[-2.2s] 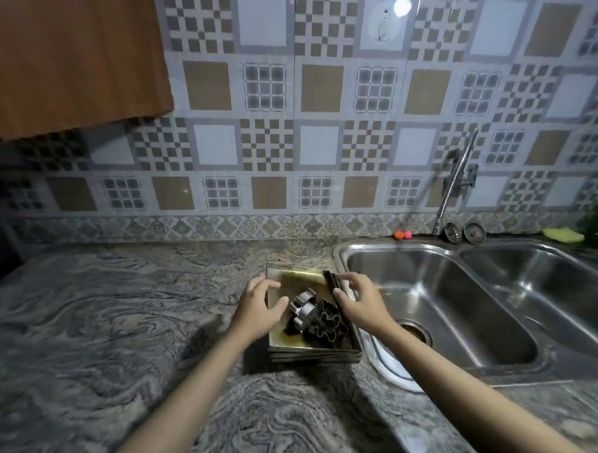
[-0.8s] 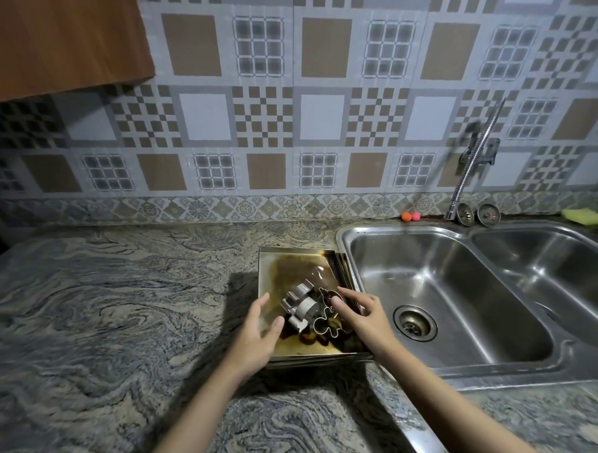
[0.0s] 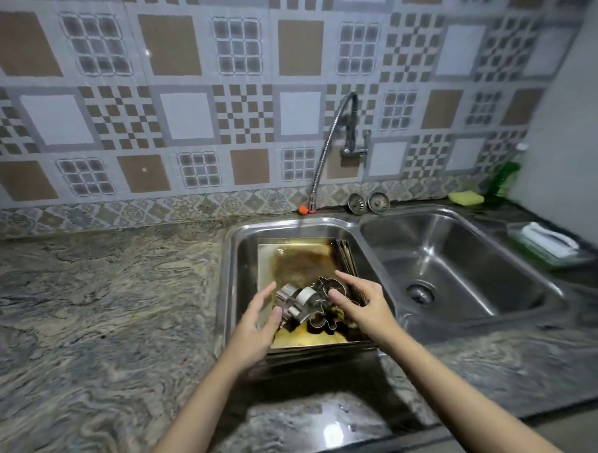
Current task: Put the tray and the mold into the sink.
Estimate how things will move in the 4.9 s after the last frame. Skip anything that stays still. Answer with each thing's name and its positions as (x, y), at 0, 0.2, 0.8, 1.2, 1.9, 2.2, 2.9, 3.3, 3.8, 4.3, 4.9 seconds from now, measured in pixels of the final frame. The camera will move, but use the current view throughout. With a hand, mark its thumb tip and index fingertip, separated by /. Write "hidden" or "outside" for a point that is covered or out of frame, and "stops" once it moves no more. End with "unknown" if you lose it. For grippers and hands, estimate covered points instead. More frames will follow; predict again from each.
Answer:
stained metal baking tray: (308, 291) (356, 292) (419, 260) (432, 259) (412, 275) stops
bunch of metal cookie cutter molds: (309, 305) (358, 305) (420, 271) (434, 270) (416, 286) (421, 290) (421, 289) (419, 287) (456, 313) (456, 328) (456, 328)
left hand: (283, 306)/(277, 279) (337, 306)/(332, 280) (410, 263)/(400, 245) (429, 261)/(415, 247) (422, 280)/(400, 270) (424, 283)/(399, 271) (434, 283)/(419, 267) (429, 281)/(423, 271) (454, 306)/(459, 298) (441, 300)/(434, 298) (413, 278)/(412, 271)
right hand: (331, 295)/(332, 273) (385, 293)/(378, 274) (446, 257)/(440, 246) (455, 257)/(452, 247) (432, 269)/(431, 264) (433, 273)/(431, 266) (446, 295)/(416, 265) (444, 294)/(426, 272) (483, 313)/(457, 293) (468, 303)/(460, 299) (442, 281)/(437, 275)

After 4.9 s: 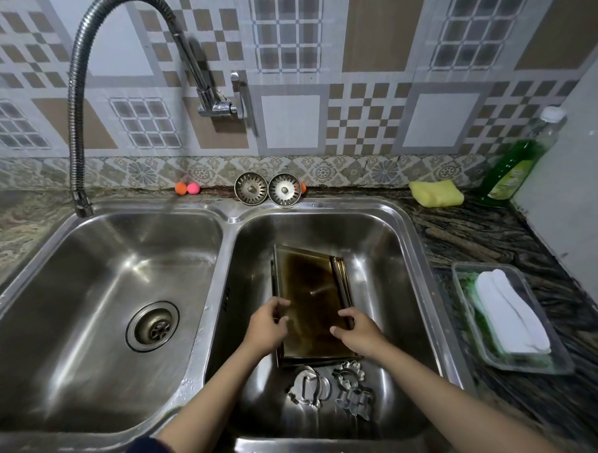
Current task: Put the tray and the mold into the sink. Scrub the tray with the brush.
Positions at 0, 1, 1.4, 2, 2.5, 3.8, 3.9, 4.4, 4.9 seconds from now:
stained metal baking tray: (312, 303) (323, 269) (337, 277) (362, 299) (379, 317) (289, 233) (310, 241) (324, 256) (312, 238)
white scrub brush with green bristles: (509, 313) (500, 309) (491, 299) (357, 261) (360, 244) (323, 246) (345, 216) (307, 237) (297, 250)
left hand: (285, 317)/(290, 306) (289, 308)/(294, 284) (303, 320)/(306, 294) (316, 335)/(323, 314) (315, 339)/(324, 321) (272, 284)/(277, 272) (282, 292)/(287, 282) (290, 301)/(298, 287) (276, 295)/(286, 277)
right hand: (330, 327)/(337, 311) (497, 295)/(504, 267) (507, 291)/(501, 267) (355, 282)/(364, 239) (358, 264)/(355, 214) (315, 250)/(332, 212) (336, 213)/(361, 184) (299, 242)/(319, 199) (287, 264)/(308, 218)

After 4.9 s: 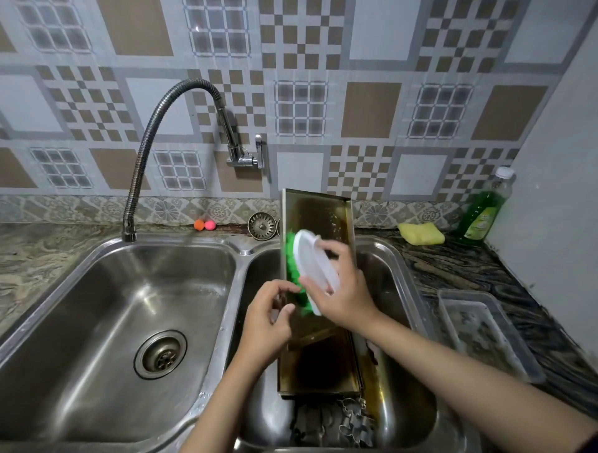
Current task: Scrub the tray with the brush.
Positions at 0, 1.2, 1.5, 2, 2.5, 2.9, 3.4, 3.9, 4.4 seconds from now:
stained metal baking tray: (320, 263) (286, 278) (316, 281) (343, 312) (334, 355) (324, 336) (297, 282) (306, 296) (283, 306)
white scrub brush with green bristles: (310, 269) (374, 278) (379, 274) (383, 294) (331, 332) (320, 280) (272, 300) (291, 283) (334, 306)
left hand: (291, 308)/(302, 290) (254, 318)/(254, 301) (274, 321)/(275, 304) (322, 300)/(329, 294) (306, 329)/(314, 311) (286, 354)/(286, 318) (260, 301)/(262, 277) (280, 304)/(275, 282) (266, 322)/(267, 300)
right hand: (302, 280)/(320, 243) (363, 291)/(372, 249) (358, 304)/(356, 287) (363, 314)/(357, 302) (321, 333)/(336, 294) (308, 278)/(330, 243) (265, 302)/(284, 259) (281, 279)/(302, 247) (308, 311)/(313, 281)

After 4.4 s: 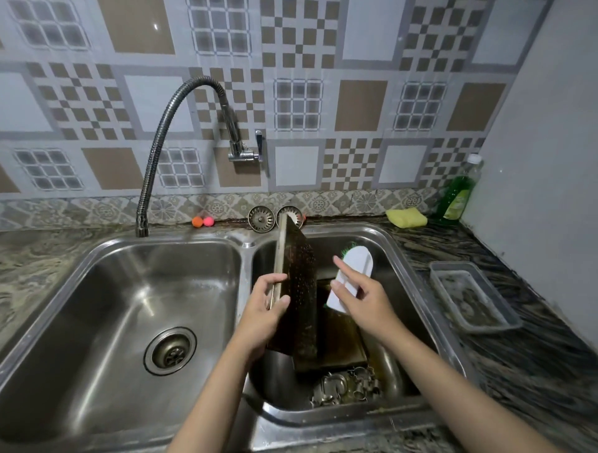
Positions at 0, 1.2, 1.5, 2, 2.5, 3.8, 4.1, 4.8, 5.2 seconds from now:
stained metal baking tray: (295, 288) (305, 313) (220, 306) (167, 324) (171, 338) stops
stained metal baking tray: (332, 329) (332, 329) (332, 329) (332, 329) (332, 329) (338, 309) (340, 305) (359, 277) (365, 300)
white scrub brush with green bristles: (351, 276) (368, 267) (308, 274) (266, 293) (323, 308) (429, 299) (471, 281) (418, 274) (346, 261)
left hand: (290, 298)/(289, 278) (256, 342)/(262, 322) (158, 334)/(164, 314) (113, 334)/(121, 316) (198, 294)/(204, 282) (313, 325)/(316, 310) (319, 316)/(321, 300) (340, 304)/(333, 278) (340, 320)/(340, 298)
right hand: (329, 283)/(330, 257) (346, 267)/(342, 250) (299, 262)/(296, 244) (263, 282)/(265, 270) (327, 293)/(327, 284) (431, 285)/(427, 274) (462, 273)/(466, 253) (411, 266)/(420, 244) (341, 259)/(347, 235)

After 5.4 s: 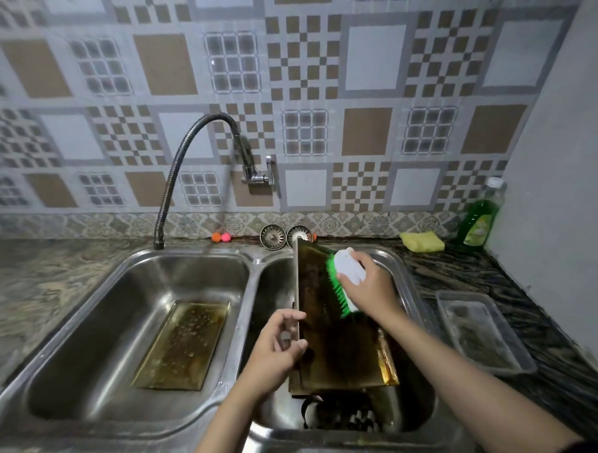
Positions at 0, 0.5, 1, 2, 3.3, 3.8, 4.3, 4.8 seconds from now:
stained metal baking tray: (338, 322) (327, 297) (316, 271) (332, 289) (339, 308) (345, 334) (340, 319) (299, 287)
white scrub brush with green bristles: (347, 279) (321, 312) (344, 306) (323, 270) (381, 289) (353, 307) (339, 266) (344, 316)
left hand: (306, 346)/(305, 322) (306, 330)/(306, 308) (295, 308)/(301, 286) (304, 317)/(302, 300) (306, 324)/(305, 309) (329, 302)/(333, 291) (322, 313)/(313, 291) (275, 294)/(273, 268)
right hand: (338, 273)/(349, 254) (315, 312)/(325, 286) (335, 308)/(352, 280) (317, 266)/(330, 243) (359, 312)/(359, 298) (342, 314)/(354, 280) (333, 266)/(342, 232) (335, 320)/(350, 284)

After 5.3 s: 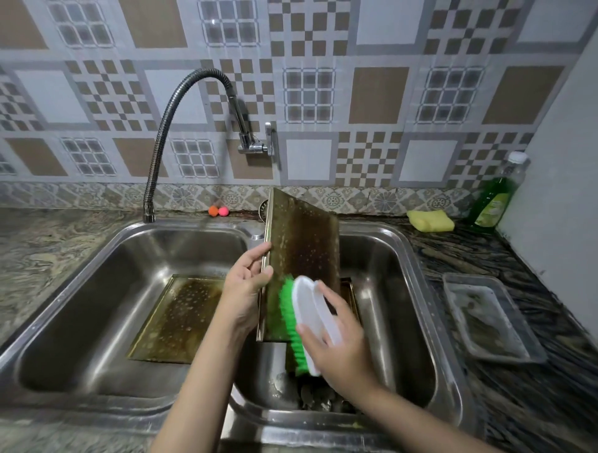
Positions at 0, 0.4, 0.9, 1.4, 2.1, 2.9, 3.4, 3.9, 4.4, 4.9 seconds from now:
stained metal baking tray: (301, 266) (314, 291) (331, 304) (330, 314) (165, 305) (176, 317) stops
stained metal baking tray: (330, 340) (330, 340) (330, 340) (330, 340) (330, 340) (330, 340) (327, 326) (329, 319) (334, 284) (339, 269)
white scrub brush with green bristles: (308, 323) (361, 256) (369, 245) (396, 252) (270, 281) (287, 318) (347, 332) (412, 334) (478, 312) (435, 286)
left hand: (275, 275)/(273, 248) (308, 292)/(306, 270) (333, 312)/(337, 286) (285, 308)/(295, 297) (116, 299)/(127, 285) (182, 288)/(188, 282) (296, 320)/(296, 322) (309, 328)/(312, 319) (323, 305)/(334, 289) (327, 302)/(338, 283)
right hand: (300, 328)/(315, 285) (332, 263)/(331, 240) (332, 259)/(334, 249) (373, 259)/(380, 244) (264, 267)/(264, 265) (287, 304)/(299, 287) (347, 323)/(359, 305) (412, 322)/(418, 303) (465, 308)/(479, 283) (425, 284)/(444, 253)

